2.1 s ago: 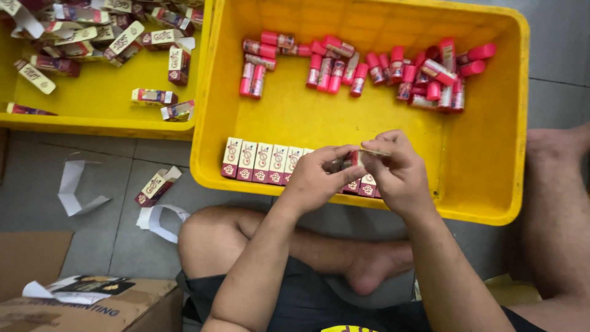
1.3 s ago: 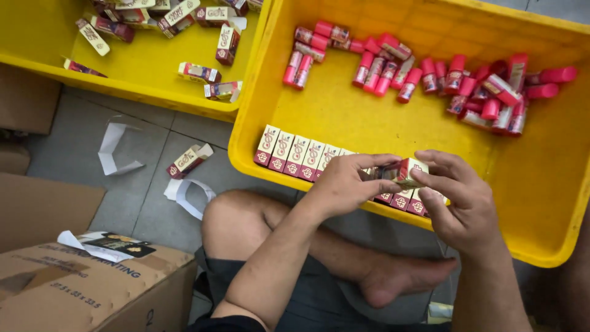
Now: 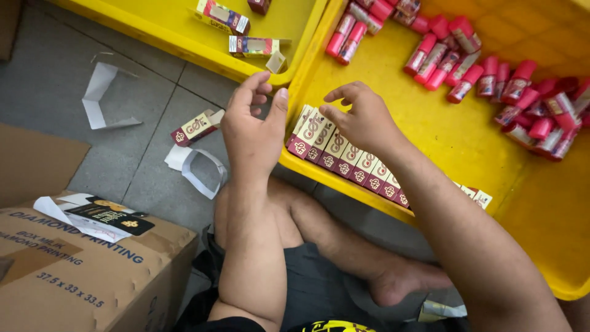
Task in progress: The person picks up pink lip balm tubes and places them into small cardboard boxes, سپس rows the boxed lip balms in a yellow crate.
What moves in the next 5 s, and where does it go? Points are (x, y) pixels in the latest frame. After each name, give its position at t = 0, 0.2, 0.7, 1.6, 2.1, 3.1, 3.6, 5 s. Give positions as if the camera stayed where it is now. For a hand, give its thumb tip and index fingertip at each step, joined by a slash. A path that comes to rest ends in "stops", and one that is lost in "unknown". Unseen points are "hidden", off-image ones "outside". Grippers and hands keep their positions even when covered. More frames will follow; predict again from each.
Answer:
handful of open cream and maroon boxes: hidden hidden hidden hidden outside (433, 124) (451, 132) (451, 132)
handful of open windowed boxes: hidden hidden hidden hidden hidden hidden (195, 36) outside
left hand: (283, 92)/(269, 76) (290, 92)/(275, 75) outside outside outside (403, 46)/outside (227, 33)/outside outside
right hand: (326, 110)/(329, 102) (320, 124)/(322, 106) (309, 179)/(309, 155) (306, 174)/(300, 170) (305, 176)/(305, 159) (533, 152)/(542, 131) (344, 192)/(350, 168) (369, 166)/(365, 153)

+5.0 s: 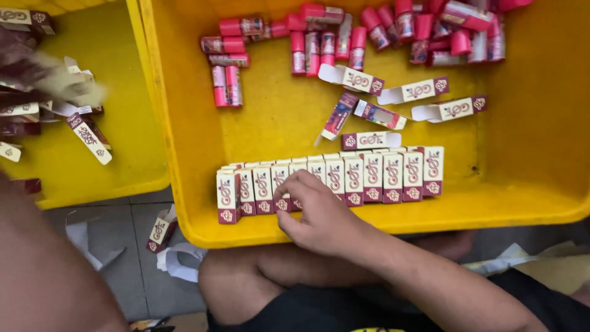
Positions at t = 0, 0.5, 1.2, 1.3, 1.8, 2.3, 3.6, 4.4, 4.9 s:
cream and maroon windowed box: hidden hidden hidden hidden hidden hidden (340, 210) outside outside
handful of open windowed boxes: (51, 74) (315, 105) (313, 110) stops
left hand: (74, 113)/(83, 73) (300, 116)/(255, 36) (128, 98)/(87, 64) (140, 97)/(86, 51) (152, 57)/(126, 13) (159, 54)/(135, 40) (373, 235)/(355, 210) outside outside
right hand: (283, 214)/(278, 200) (289, 228)/(284, 222) (289, 228)/(285, 222) (290, 228)/(285, 223) (284, 226)/(280, 222) (281, 216)/(277, 212) (364, 249)/(380, 213) (382, 192)/(382, 145) (381, 174)/(373, 135)

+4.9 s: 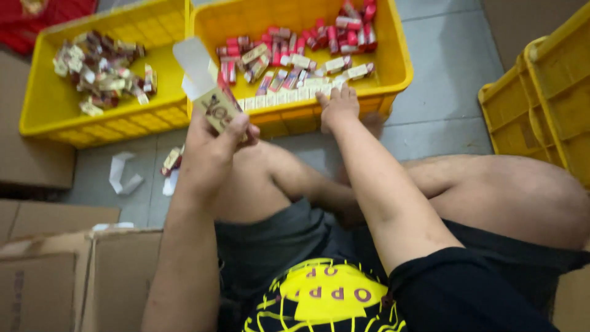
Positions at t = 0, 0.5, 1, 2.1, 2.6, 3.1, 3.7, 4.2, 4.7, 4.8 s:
cream and maroon windowed box: (218, 106) (243, 97) (212, 35) (259, 70) (311, 91) (312, 81) (294, 71) (298, 70) (296, 69) (297, 77)
cream and maroon lip balm box: hidden hidden hidden (341, 50) (333, 95) (330, 76) (307, 66) (312, 65) (313, 60) (314, 69)
pink lip balm tube: hidden hidden hidden hidden hidden hidden (362, 40) (365, 49) (347, 38) (342, 49)
left hand: (241, 118)/(234, 104) (264, 117)/(248, 106) (231, 45)/(218, 34) (272, 75)/(261, 67) (320, 102)/(316, 88) (320, 87)/(314, 73) (308, 77)/(299, 71) (316, 76)/(300, 73) (310, 80)/(303, 71) (311, 81)/(303, 71)
right hand: (326, 120)/(321, 96) (325, 125)/(323, 105) (332, 126)/(327, 108) (334, 64)/(338, 41) (337, 103)/(329, 79) (327, 88)/(329, 71) (367, 47)/(364, 37) (364, 59)/(365, 40) (340, 59)/(349, 38) (338, 57)/(345, 41)

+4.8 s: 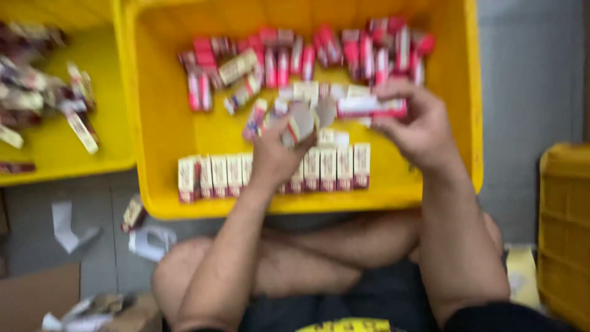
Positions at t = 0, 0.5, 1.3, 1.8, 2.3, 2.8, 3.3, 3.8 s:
cream and maroon windowed box: (297, 126) (308, 129) (266, 105) stops
cream and maroon lip balm box: (322, 114) (326, 118) (316, 130) (315, 128) (329, 137) (324, 141) (329, 139) (330, 143)
pink lip balm tube: (372, 108) (351, 109) (342, 110) (325, 120) hidden hidden hidden hidden
left hand: (318, 136)/(305, 113) (317, 147)/(309, 115) (326, 148)/(317, 111) (323, 143)/(314, 112) (336, 153)/(330, 120) (333, 147)/(329, 123) (332, 148)/(329, 127) (333, 153)/(328, 130)
right hand: (365, 121)/(377, 95) (350, 121)/(356, 91) (338, 125)/(353, 86) (328, 127)/(335, 122) (339, 138)/(334, 120) (334, 137)/(322, 126) (330, 139)/(327, 129) (333, 142)/(332, 132)

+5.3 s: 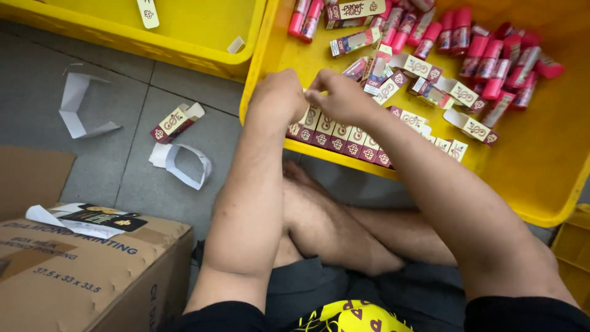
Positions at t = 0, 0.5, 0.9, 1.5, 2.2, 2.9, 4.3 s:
cream and maroon windowed box: (378, 70) (378, 70) (390, 26) outside outside (464, 136) (465, 148)
pink lip balm tube: (312, 19) (312, 19) (312, 19) (312, 19) (351, 35) (523, 133) hidden
left hand: (296, 104)/(290, 95) (281, 107)/(279, 81) (349, 81)/(332, 23) (300, 11)/outside (322, 28)/outside (449, 153)/(472, 118) (468, 178)/(459, 129)
right hand: (310, 96)/(317, 95) (307, 90)/(313, 84) (379, 51)/(397, 24) (395, 31)/(399, 19) (344, 57)/(356, 5) (545, 137)/(568, 112) (459, 149)/(465, 137)

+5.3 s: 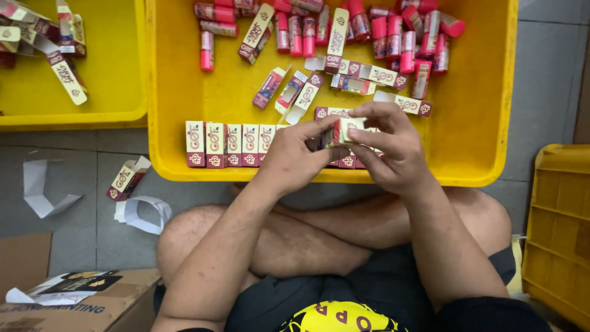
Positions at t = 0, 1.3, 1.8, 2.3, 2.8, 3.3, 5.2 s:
cream and maroon windowed box: (341, 132) (230, 133) (234, 141) stops
cream and maroon Planet Fairy box: (257, 32) (257, 32) (257, 32) (238, 48) (77, 29) (168, 9) (316, 83)
pink lip balm tube: (206, 51) (206, 51) (206, 51) (206, 51) (201, 39) (240, 28) (321, 53)
left hand: (349, 155)/(340, 119) (202, 112)/(190, 81) (192, 114)/(192, 84) (181, 82)/(158, 35) (55, 44)/(83, 33) (172, 51)/(143, 21) (328, 102)/(319, 77)
right hand: (351, 146)/(348, 133) (240, 118)/(239, 107) (241, 95)/(242, 76) (236, 65)/(227, 41) (207, 33)/(214, 21) (240, 47)/(243, 22) (325, 204)/(334, 200)

